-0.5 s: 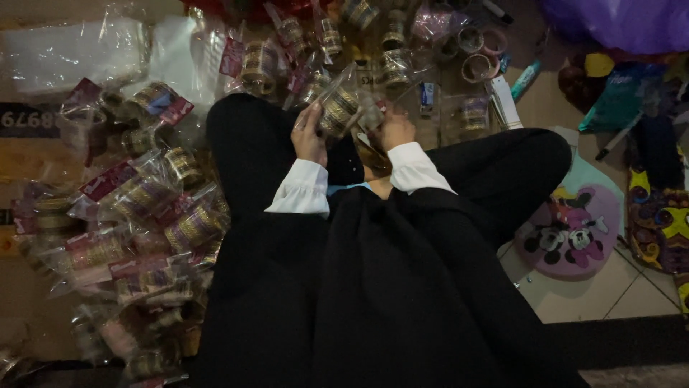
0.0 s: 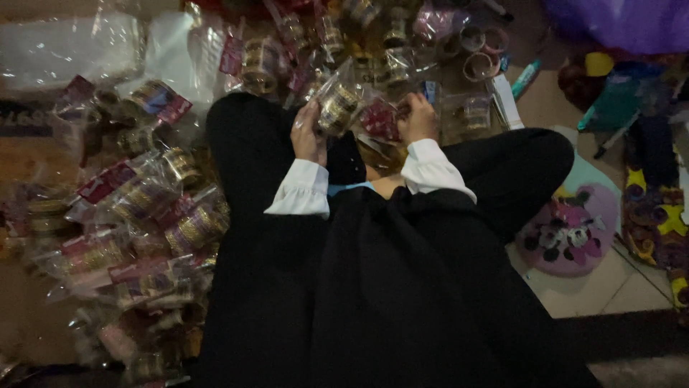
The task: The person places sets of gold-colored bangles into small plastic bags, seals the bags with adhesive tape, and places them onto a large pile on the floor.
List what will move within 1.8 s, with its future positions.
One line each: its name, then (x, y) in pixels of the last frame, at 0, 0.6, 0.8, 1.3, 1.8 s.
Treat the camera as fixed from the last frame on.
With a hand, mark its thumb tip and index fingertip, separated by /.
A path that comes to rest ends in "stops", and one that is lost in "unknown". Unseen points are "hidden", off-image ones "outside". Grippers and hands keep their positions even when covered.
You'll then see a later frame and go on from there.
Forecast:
right hand: (402, 119)/(404, 103) (409, 133)/(412, 128) (400, 139)/(406, 111) (403, 134)/(408, 135) (417, 107)/(420, 100)

